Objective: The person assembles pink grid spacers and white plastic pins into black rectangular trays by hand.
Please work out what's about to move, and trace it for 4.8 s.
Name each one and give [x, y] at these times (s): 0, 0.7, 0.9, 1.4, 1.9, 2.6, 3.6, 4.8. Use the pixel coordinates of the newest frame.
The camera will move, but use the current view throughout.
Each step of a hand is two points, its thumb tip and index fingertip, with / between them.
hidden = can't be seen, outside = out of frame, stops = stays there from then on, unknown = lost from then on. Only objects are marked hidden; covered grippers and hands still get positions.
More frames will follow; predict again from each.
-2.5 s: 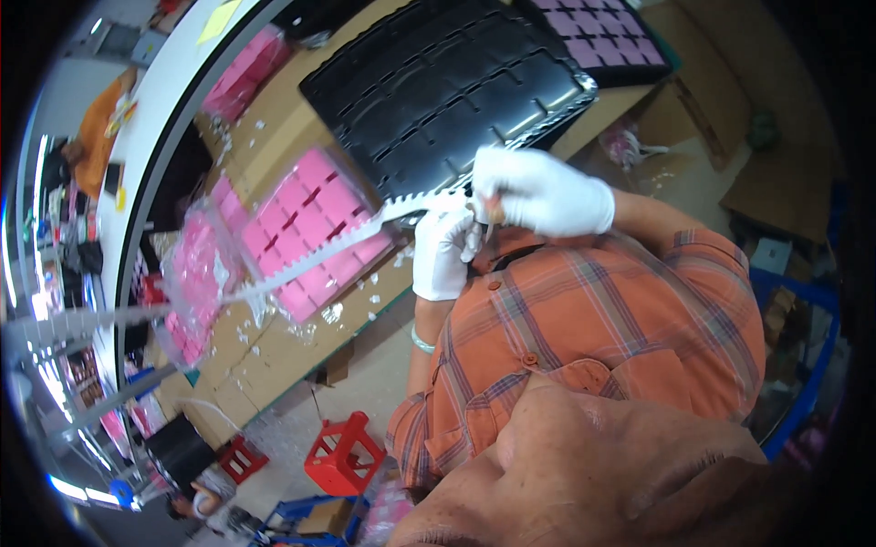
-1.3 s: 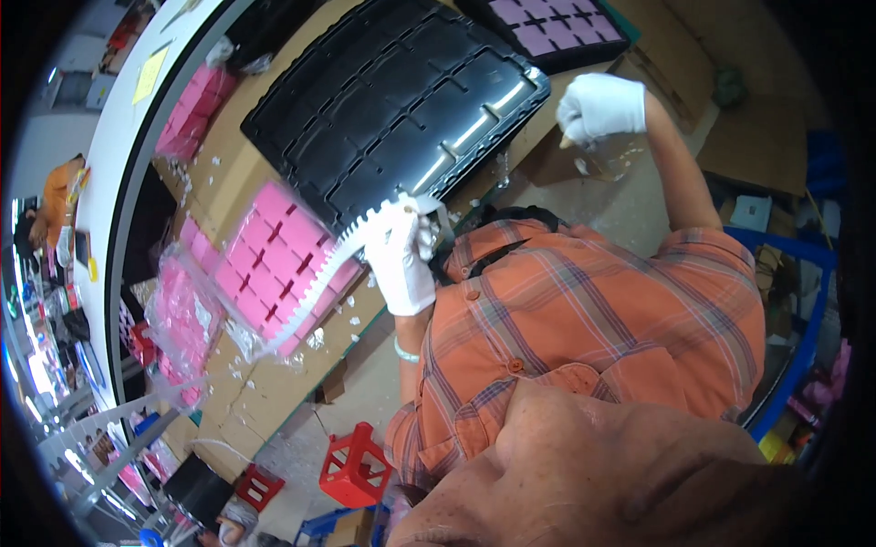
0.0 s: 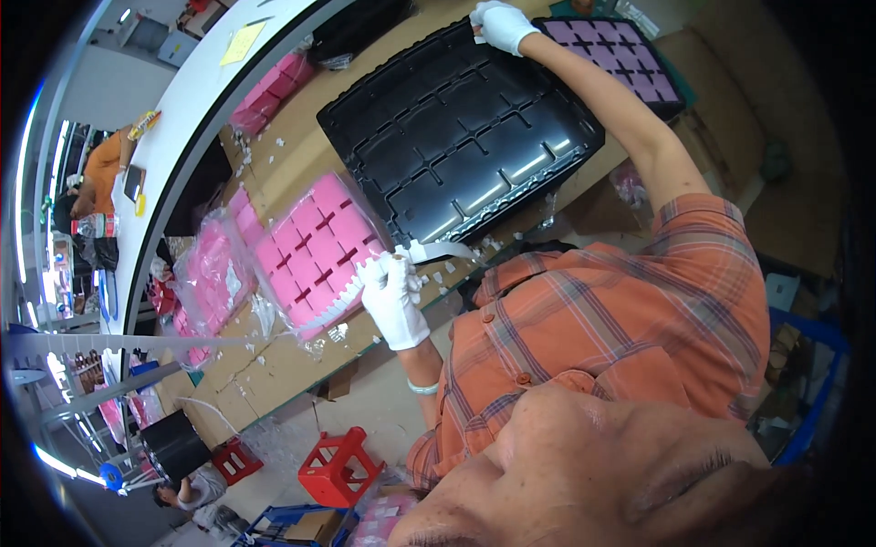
long white strip of adhesive tabs: [349, 294] [268, 391] [177, 337] stops
pink foam grid sheet: [318, 253] [318, 253] [318, 253] [327, 256] [313, 273] [307, 264] [323, 252] [483, 146]
left hand: [394, 257]/[402, 258] [340, 409]/[339, 431] [393, 351]/[394, 353] [333, 189]/[324, 189] [299, 207]/[297, 209] [257, 283]/[258, 282] [285, 253]/[276, 256] [380, 158]/[356, 135]
right hand: [482, 33]/[487, 32] [567, 197]/[565, 186] [538, 211]/[541, 205] [414, 270]/[409, 269] [298, 210]/[321, 192] [304, 199]/[305, 198] [331, 187]/[336, 191] [536, 62]/[539, 64]

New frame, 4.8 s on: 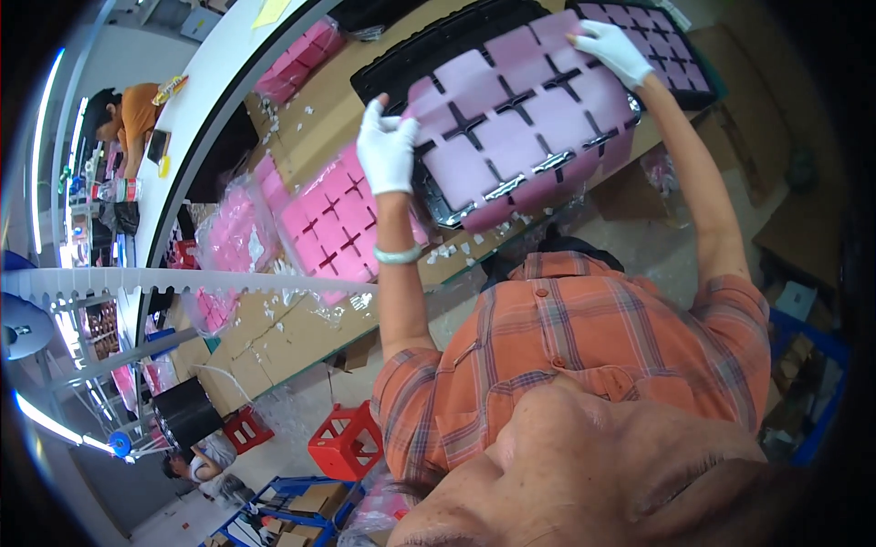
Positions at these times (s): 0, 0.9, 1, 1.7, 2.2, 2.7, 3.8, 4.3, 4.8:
pink foam grid sheet: [517, 116] [483, 99] [483, 99] [487, 89] [494, 91] [500, 86] [675, 41] [660, 47] [646, 50]
black plastic tray: [486, 103] [486, 103] [486, 103] [486, 103] [486, 103] [490, 101] [655, 44] [656, 52] [646, 54]
left hand: [411, 123]/[387, 100] [386, 90]/[347, 79] [386, 92]/[346, 83] [410, 86]/[394, 77] [408, 114]/[389, 103] [480, 215]/[447, 187] [643, 119]/[608, 82] [609, 91]/[602, 88] [648, 165]/[648, 170]
right hand: [569, 38]/[572, 41] [513, 6]/outside [513, 6]/outside [515, 3]/[524, 1] [537, 30]/[542, 21] [601, 119]/[605, 95] [742, 117]/[734, 106] [715, 99]/[714, 97] [721, 106]/[718, 104]

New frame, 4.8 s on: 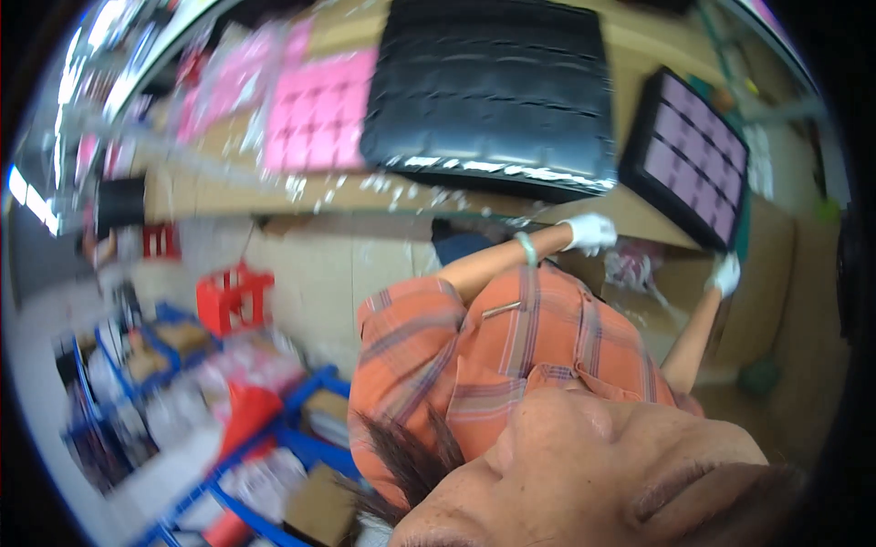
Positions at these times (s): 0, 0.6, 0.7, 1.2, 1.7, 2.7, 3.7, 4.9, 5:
long white strip of adhesive tabs: [185, 153] [256, 179] [264, 179] [209, 210] [218, 204] [227, 196] [236, 192] [223, 195] [225, 195]
left hand: [612, 243]/[609, 247] [361, 210]/[338, 221] [352, 205]/[336, 212] [300, 196]/[307, 171] [326, 180]/[324, 161] [293, 183]/[300, 162] [297, 177]/[300, 170] [291, 184]/[296, 175] [290, 185]/[293, 175]
right hand: [733, 254]/[732, 250] [606, 75]/[597, 59] [468, 72]/[457, 64] [313, 180]/[318, 170] [320, 202]/[318, 198] [366, 226]/[370, 216] [311, 167]/[315, 157] [414, 31]/[422, 29] [409, 35]/[417, 34]

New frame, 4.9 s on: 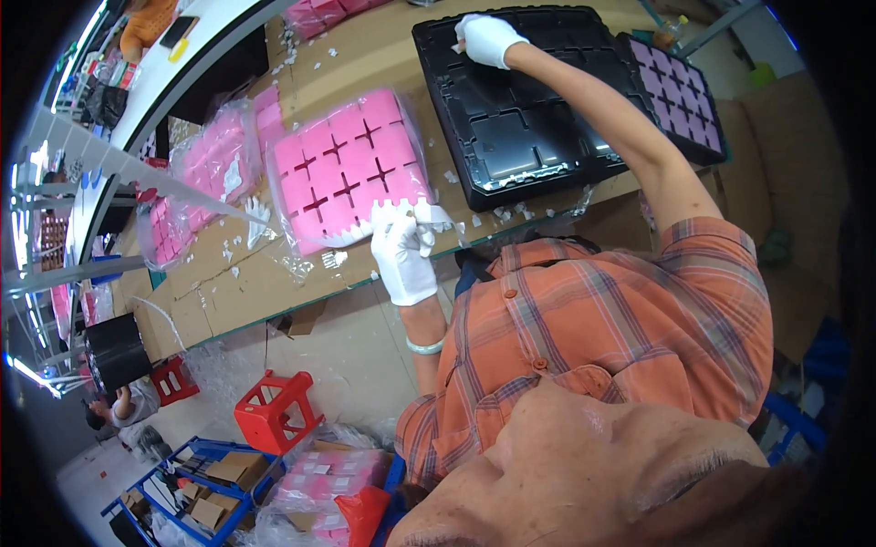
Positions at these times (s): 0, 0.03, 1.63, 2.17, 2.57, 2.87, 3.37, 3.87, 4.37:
long white strip of adhesive tabs: [349, 237] [350, 237] [447, 160] [445, 179] [459, 183] [425, 159] [357, 243] [238, 333] [238, 333]
left hand: [404, 217]/[402, 206] [402, 219]/[398, 208] [510, 176]/[514, 182] [527, 165]/[523, 168] [531, 185]/[531, 188] [509, 184]/[509, 184] [411, 215]/[409, 211] [390, 337]/[374, 347] [383, 109]/[374, 110]
right hand: [461, 46]/[465, 44] [460, 50]/[464, 48] [628, 112]/[633, 112] [543, 158]/[537, 150] [556, 204]/[562, 198] [590, 36]/[595, 43] [583, 18]/[590, 18] [655, 126]/[660, 123] [524, 80]/[536, 86]

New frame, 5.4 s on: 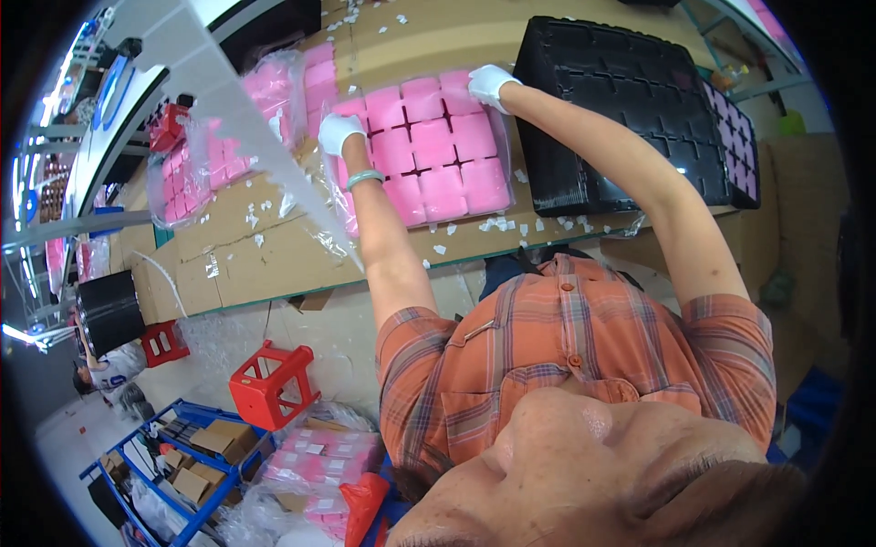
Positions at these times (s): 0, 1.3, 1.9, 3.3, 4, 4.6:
pink foam grid sheet: [418, 148] [434, 135] [676, 197] [630, 114] [659, 114] [641, 125]
left hand: [355, 117]/[338, 121] [355, 123]/[343, 120] [614, 153]/[610, 142] [576, 45]/[564, 27] [659, 173]/[643, 148] [624, 213]/[600, 189]
right hand: [484, 96]/[485, 98] [516, 131]/[512, 121] [762, 172]/[751, 159] [696, 58]/[700, 56] [721, 159]/[714, 159] [715, 189]/[719, 176]

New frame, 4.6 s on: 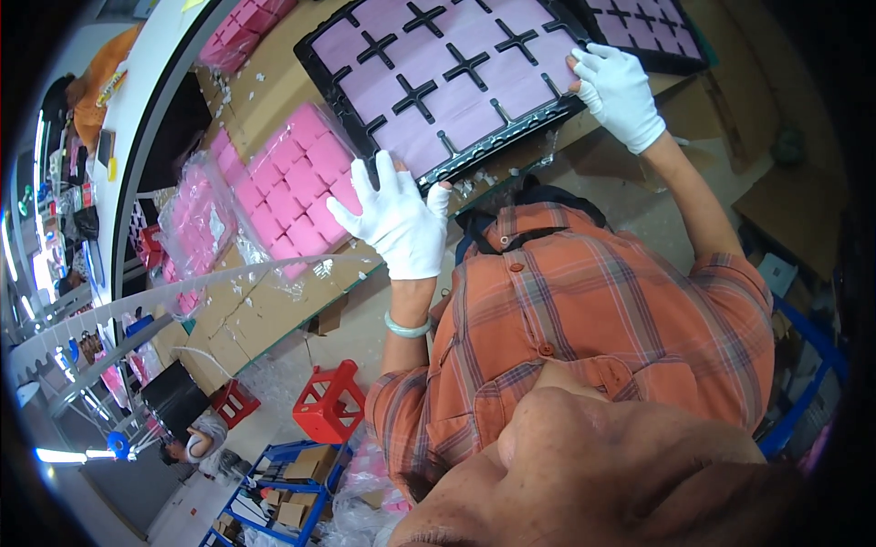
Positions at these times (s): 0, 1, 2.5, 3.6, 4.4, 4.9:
long white strip of adhesive tabs: [171, 290] [171, 290] [171, 290] [322, 302] [286, 237] [304, 265]
pink foam grid sheet: [441, 71] [487, 12] [627, 11] stops
black plastic tray: [442, 77] [486, 19] [626, 14] stops
left hand: [441, 185]/[403, 177] [436, 163]/[411, 138] [524, 195]/[525, 197] [367, 233]/[368, 223] [370, 214]/[369, 209] [350, 231]/[352, 219]
right hand: [573, 82]/[577, 61] [666, 62]/[657, 71] [705, 84]/[696, 85] [384, 225]/[380, 215] [398, 124]/[403, 120] [405, 128]/[405, 128]

